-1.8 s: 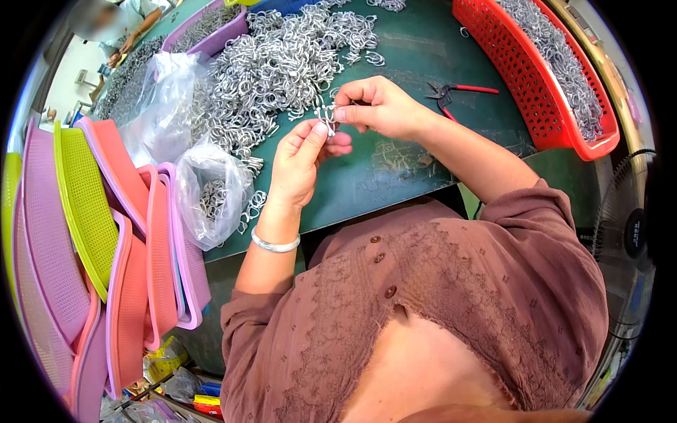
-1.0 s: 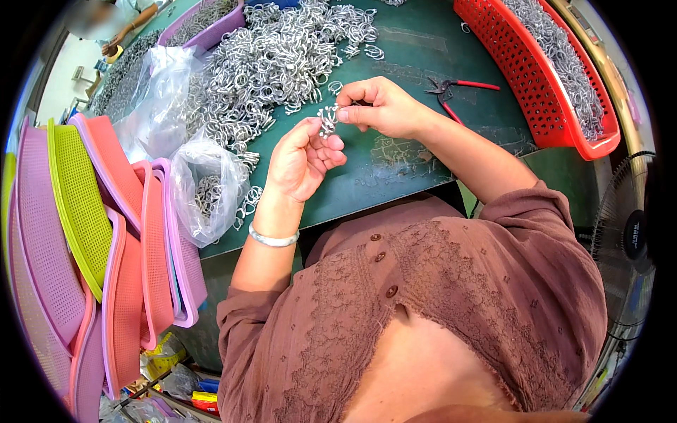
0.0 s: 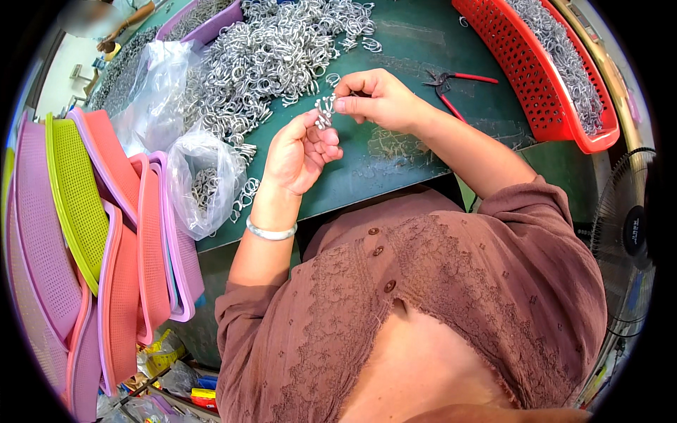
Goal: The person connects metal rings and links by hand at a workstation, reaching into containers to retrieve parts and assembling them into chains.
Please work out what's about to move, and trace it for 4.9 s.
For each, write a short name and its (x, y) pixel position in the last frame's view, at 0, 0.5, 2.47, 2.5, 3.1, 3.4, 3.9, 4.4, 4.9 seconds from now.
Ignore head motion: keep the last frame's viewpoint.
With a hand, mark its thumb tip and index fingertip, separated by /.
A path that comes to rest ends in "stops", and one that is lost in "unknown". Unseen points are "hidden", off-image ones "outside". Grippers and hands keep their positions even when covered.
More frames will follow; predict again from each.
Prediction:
tangled cluster of silver rings: hidden hidden (370, 56) (367, 58) (331, 74) (337, 78) (341, 81) (329, 81) (341, 77)
left hand: (309, 112)/(325, 118) (311, 112)/(328, 119) (349, 96)/(346, 74) (349, 99)/(346, 79) (335, 81)/(336, 83) (332, 86)/(332, 83) (336, 88)/(335, 77) (332, 86)/(329, 76) (341, 88)/(339, 74)
right hand: (335, 106)/(338, 109) (337, 105)/(341, 110) (371, 62)/(371, 53) (370, 65)/(369, 57) (348, 79)/(333, 68) (349, 79)/(339, 68) (356, 78)/(351, 74) (350, 82)/(345, 75) (353, 75)/(350, 73)

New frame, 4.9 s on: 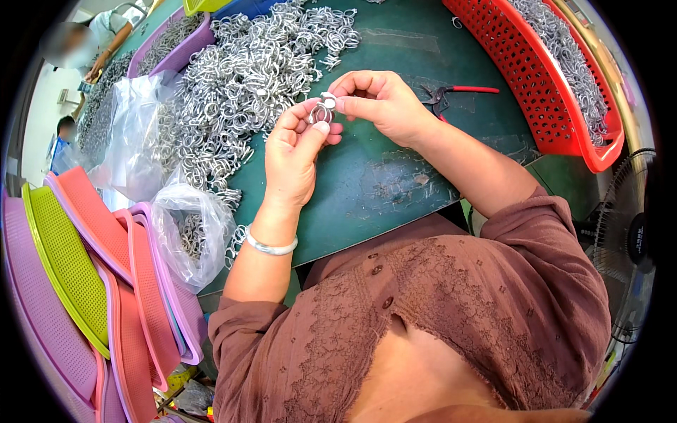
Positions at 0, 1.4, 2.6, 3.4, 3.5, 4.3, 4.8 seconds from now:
tangled cluster of silver rings: (324, 108) (325, 122) (327, 108) (325, 116) (325, 117) (320, 127) (314, 148)
left hand: (325, 121)/(322, 104) (312, 121)/(323, 124) (317, 119)/(317, 122) (309, 111)/(318, 125) (309, 109)/(318, 123) (305, 109)/(316, 116) (307, 133)/(312, 150)
right hand: (338, 104)/(333, 102) (338, 113)/(335, 116) (337, 106)/(331, 106) (336, 110)/(333, 113) (337, 111)/(333, 113) (342, 121)/(330, 123) (353, 159)/(343, 153)

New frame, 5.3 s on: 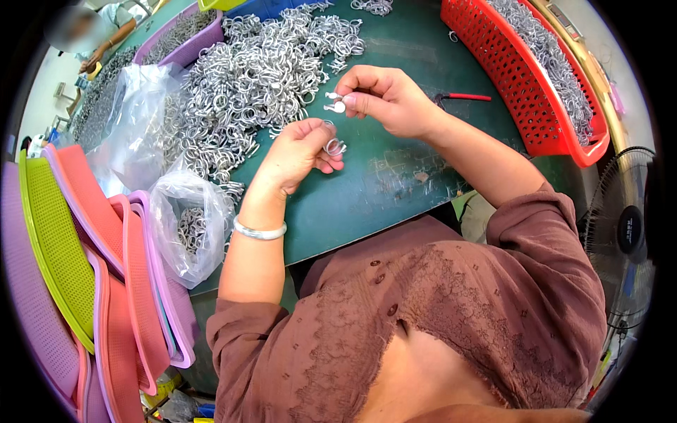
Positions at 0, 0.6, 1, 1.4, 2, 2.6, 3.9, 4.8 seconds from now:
tangled cluster of silver rings: (333, 146) (337, 120) (344, 115) (325, 128) (333, 110) (339, 100) (336, 109) (324, 99)
left hand: (332, 127)/(336, 139) (328, 110)/(337, 120) (347, 120)/(351, 123) (287, 99)/(294, 98) (304, 108)/(309, 102) (325, 119)/(327, 110) (332, 124)/(333, 112) (321, 124)/(304, 109)
right hand: (346, 102)/(342, 102) (265, 95)/(265, 93) (116, 68)/(127, 61) (319, 77)/(318, 73) (338, 121)/(329, 108) (346, 109)/(335, 94) (345, 119)/(331, 98) (347, 107)/(342, 82)

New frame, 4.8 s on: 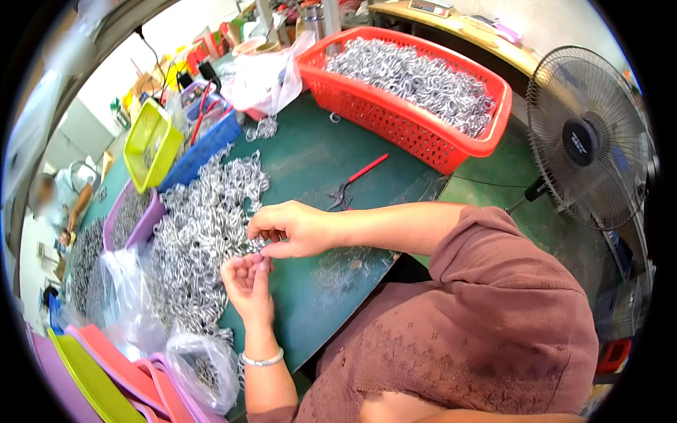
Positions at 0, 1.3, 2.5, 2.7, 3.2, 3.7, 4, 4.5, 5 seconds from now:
cluster of linked silver rings: hidden hidden (289, 218) (282, 223) (266, 245) (267, 247) (270, 247) (273, 250) (273, 252)
left hand: (266, 262)/(248, 256) (274, 258)/(273, 255) (273, 256)/(273, 254) (272, 257)/(270, 253) (268, 255)/(266, 250) (275, 260)/(269, 258) (281, 263)/(276, 260) (270, 259)/(253, 237) (274, 260)/(260, 242)
right hand: (271, 248)/(258, 232) (274, 185)/(259, 158) (294, 207)/(287, 194) (291, 228)/(286, 212) (280, 242)/(269, 236) (275, 239)/(271, 234) (276, 241)/(278, 243) (278, 247)/(275, 244) (279, 248)/(271, 244)

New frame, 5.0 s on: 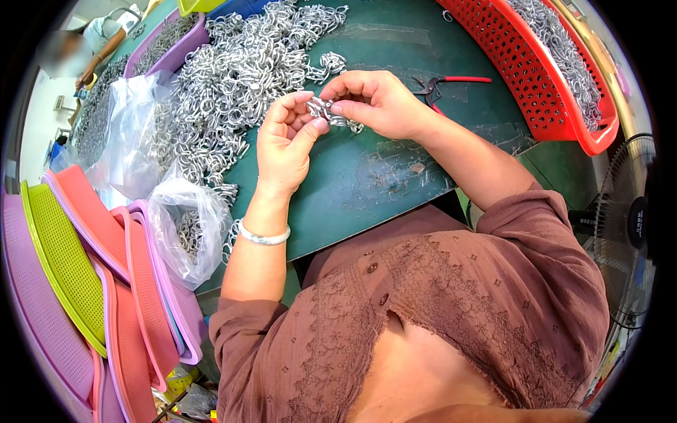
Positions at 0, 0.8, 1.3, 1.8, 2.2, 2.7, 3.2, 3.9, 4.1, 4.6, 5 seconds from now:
cluster of linked silver rings: (324, 111) (323, 110) (324, 107) (323, 105) (319, 103) (309, 103) (310, 103) (316, 105) (317, 110) stops
left hand: (322, 120)/(312, 94) (316, 115)/(314, 98) (317, 116)/(318, 97) (318, 117)/(311, 95) (308, 112)/(303, 96) (302, 114)/(293, 97) (306, 117)/(296, 96) (308, 111)/(312, 96) (315, 112)/(320, 100) (318, 115)/(322, 99) (314, 114)/(317, 104)
right hand: (335, 108)/(325, 101) (336, 106)/(325, 90) (337, 104)/(326, 89) (339, 99)/(329, 82) (337, 95)/(325, 76) (336, 110)/(334, 101) (339, 107)/(334, 97) (339, 111)/(338, 101) (337, 116)/(335, 105) (339, 122)/(331, 114) (335, 119)/(330, 111)

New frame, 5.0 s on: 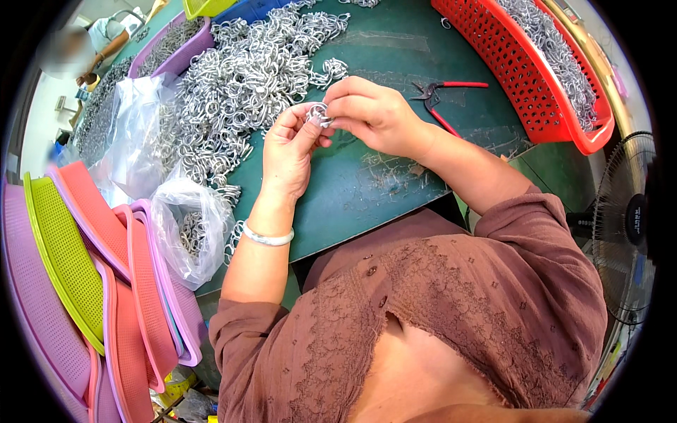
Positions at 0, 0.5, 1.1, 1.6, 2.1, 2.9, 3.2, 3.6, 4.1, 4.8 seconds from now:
cluster of linked silver rings: (318, 115) outside hidden hidden hidden hidden hidden hidden hidden hidden
bunch of silver rings: (334, 69) (334, 69) (334, 69) (334, 65) (325, 101) (318, 134) (323, 124) (320, 115) (322, 111) (314, 108)
left hand: (318, 116)/(321, 106) (314, 121)/(319, 110) (326, 124)/(330, 115) (325, 123)/(329, 116) (313, 111)/(311, 97) (296, 117)/(299, 109) (317, 154)/(311, 144) (320, 133)/(314, 112) (316, 124)/(314, 113) (317, 121)/(304, 105)
right hand: (338, 120)/(334, 113) outside outside (346, 79)/(332, 57) (351, 91)/(321, 82) (338, 144)/(326, 120) (335, 115)/(332, 111) (331, 106)/(330, 108) (328, 104)/(331, 109) (332, 112)/(329, 106)

